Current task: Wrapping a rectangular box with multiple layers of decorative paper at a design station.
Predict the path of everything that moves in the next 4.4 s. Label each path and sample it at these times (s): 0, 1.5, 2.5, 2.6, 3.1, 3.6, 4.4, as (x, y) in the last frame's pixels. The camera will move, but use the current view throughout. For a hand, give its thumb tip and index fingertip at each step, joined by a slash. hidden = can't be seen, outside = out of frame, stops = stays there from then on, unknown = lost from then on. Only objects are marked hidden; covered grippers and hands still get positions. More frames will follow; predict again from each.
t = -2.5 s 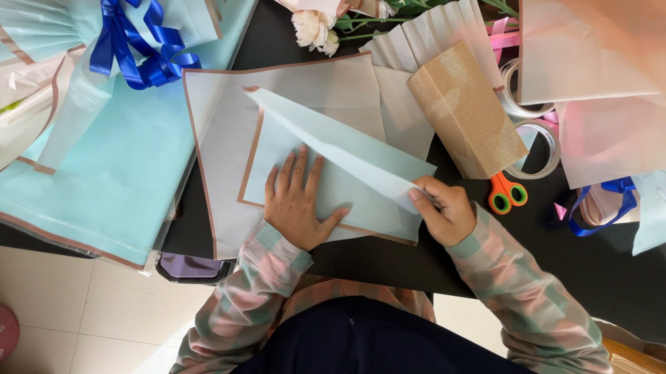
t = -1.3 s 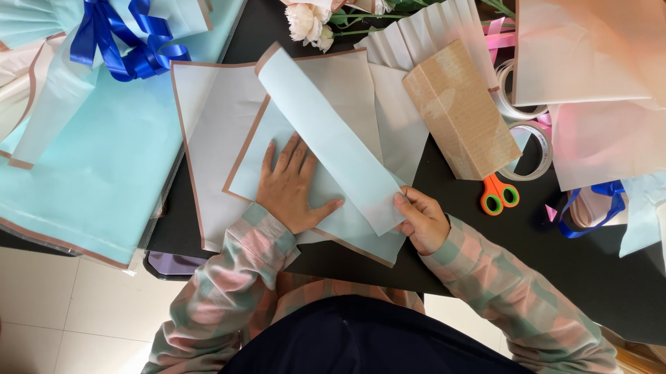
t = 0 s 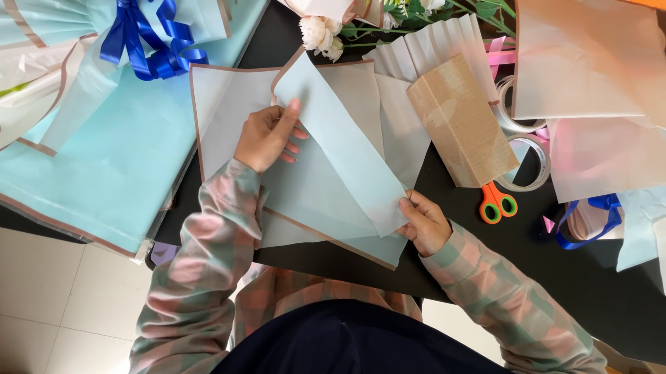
left hand: (299, 101)/(301, 128) (266, 91)/(281, 95) (281, 82)/(273, 85) (282, 83)/(273, 97) (280, 85)/(273, 101) (285, 87)/(276, 100) (290, 96)/(280, 104)
right hand: (405, 201)/(396, 204) (404, 203)/(396, 208) (394, 218)/(398, 227) (393, 217)/(407, 229) (383, 223)/(396, 238) (385, 221)/(404, 234) (383, 225)/(405, 232)

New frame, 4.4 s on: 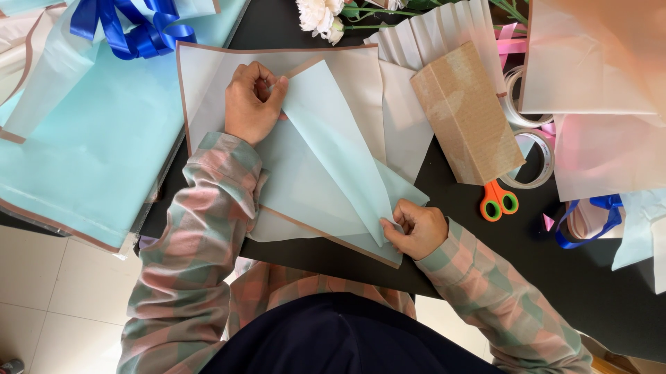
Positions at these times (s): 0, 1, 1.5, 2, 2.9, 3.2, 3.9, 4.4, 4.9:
rectangular cardboard box: (467, 114) (467, 114) (467, 114) (467, 114) (467, 114) (464, 113) (462, 111) (377, 160) (368, 174)
left hand: (286, 81)/(276, 90) (284, 83)/(277, 89) (282, 82)/(278, 86) (360, 191)/(357, 153) (339, 158)/(342, 115) (340, 157)/(342, 112) (342, 160)/(345, 114) (338, 161)/(334, 107) (321, 151)/(328, 106)
right hand: (382, 222)/(405, 230) (386, 223)/(356, 212) (374, 231)/(355, 217) (371, 238)/(351, 219) (432, 185)/(432, 175) (475, 146)/(515, 109) (462, 156)/(499, 116) (383, 207)/(406, 165) (381, 226)/(399, 175)

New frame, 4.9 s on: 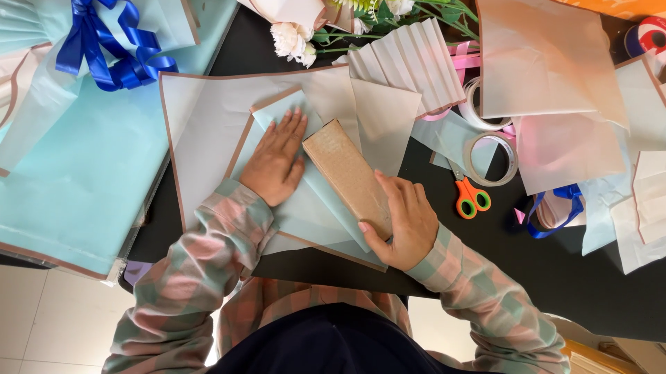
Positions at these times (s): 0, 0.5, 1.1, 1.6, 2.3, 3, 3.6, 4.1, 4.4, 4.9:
light blue wrapping sheet with brown border: (307, 182) (302, 180) (298, 182) (302, 188) (308, 152) (286, 128) (302, 156) (311, 151) (314, 150) (296, 166)
rectangular cardboard box: (349, 179) (351, 177) (347, 173) (346, 183) (378, 171) (415, 140) (419, 120) (419, 106) stops
left hand: (302, 160)/(306, 118) (325, 246)/(322, 232) (331, 250)/(322, 226) (330, 258)/(323, 230) (310, 272)/(305, 269) (277, 187)/(243, 164) (283, 188)/(236, 149) (289, 184)/(276, 164) (285, 185)/(284, 173) (264, 198)/(262, 189)
right hand: (364, 225)/(376, 175) (360, 231)/(377, 173) (361, 236)/(374, 160) (357, 245)/(370, 168) (405, 220)/(402, 170) (444, 185)/(424, 142) (420, 171)/(448, 113) (353, 241)/(348, 202) (340, 251)/(334, 208) (372, 205)/(367, 206)

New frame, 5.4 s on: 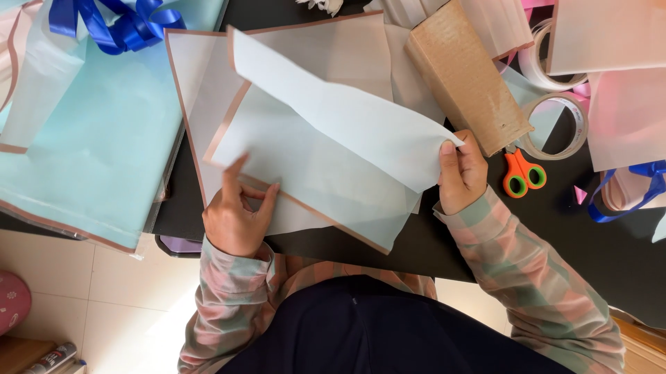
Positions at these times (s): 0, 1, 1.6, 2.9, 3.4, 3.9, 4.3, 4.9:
light blue wrapping sheet with brown border: (328, 143) (358, 125) (308, 155) (325, 134) (332, 98) (321, 113) (320, 123) (327, 112)
left hand: (270, 183)/(242, 158) (298, 156)/(272, 106) (269, 181)/(244, 135) (267, 57)/(240, 29) (333, 184)/(333, 137) (344, 184)/(336, 143) (353, 186)/(340, 167) (346, 188)/(379, 150)
right hand: (452, 146)/(440, 156) (498, 135)/(492, 147) (418, 186)/(404, 191) (411, 191)/(419, 208) (444, 164)/(434, 174) (421, 173)/(421, 192) (409, 186)/(411, 204) (400, 194)/(401, 203)

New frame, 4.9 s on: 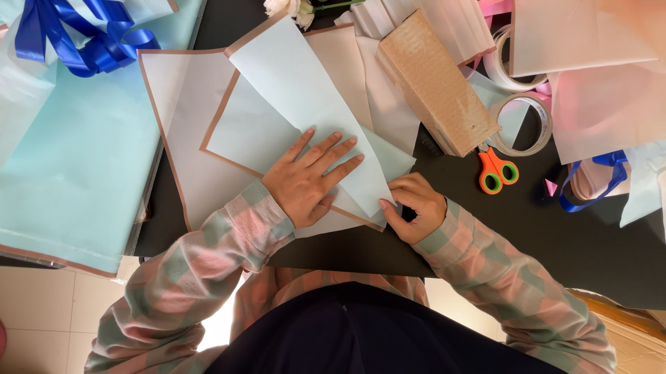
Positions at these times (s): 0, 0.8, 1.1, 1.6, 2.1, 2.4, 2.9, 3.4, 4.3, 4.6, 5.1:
left hand: (331, 195)/(360, 157) (350, 187)/(366, 146) (352, 178)/(364, 142) (352, 179)/(364, 143) (316, 122)/(306, 87) (246, 63)/(227, 36) (245, 33)/(244, 61) (251, 42)/(241, 52) (362, 171)/(361, 113) (364, 176)/(363, 113) (361, 177)/(363, 114)
right hand: (383, 198)/(385, 207) (383, 199)/(398, 206) (381, 200)/(398, 204) (373, 211)/(367, 194) (368, 218)/(360, 195) (369, 215)/(362, 195) (369, 216)/(363, 196) (366, 216)/(363, 196) (368, 218)/(362, 197) (388, 203)/(388, 186) (433, 142)/(481, 76)

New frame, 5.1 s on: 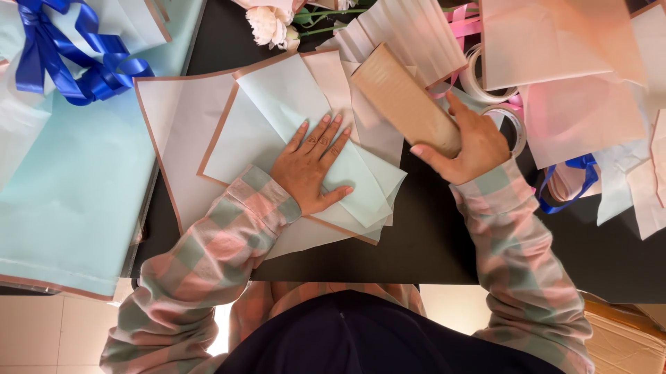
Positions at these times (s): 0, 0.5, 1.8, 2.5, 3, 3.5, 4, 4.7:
light blue wrapping sheet with brown border: (300, 145) (293, 146) (293, 144) outside outside outside outside outside
rectangular cardboard box: (408, 102) (382, 137) (358, 168) (533, 37) outside outside outside (531, 32)
left hand: (351, 190)/(349, 130) (350, 190)/(343, 138) (346, 212)/(306, 118) (409, 142)/(392, 62) outside outside (396, 37)/(392, 65) outside
right hand: (417, 153)/(456, 91) (400, 192)/(393, 163) (378, 232)/(382, 155) (456, 193)/(548, 79) (637, 93)/outside (466, 117)/(500, 18) (467, 126)/(499, 21) (466, 148)/(473, 42)

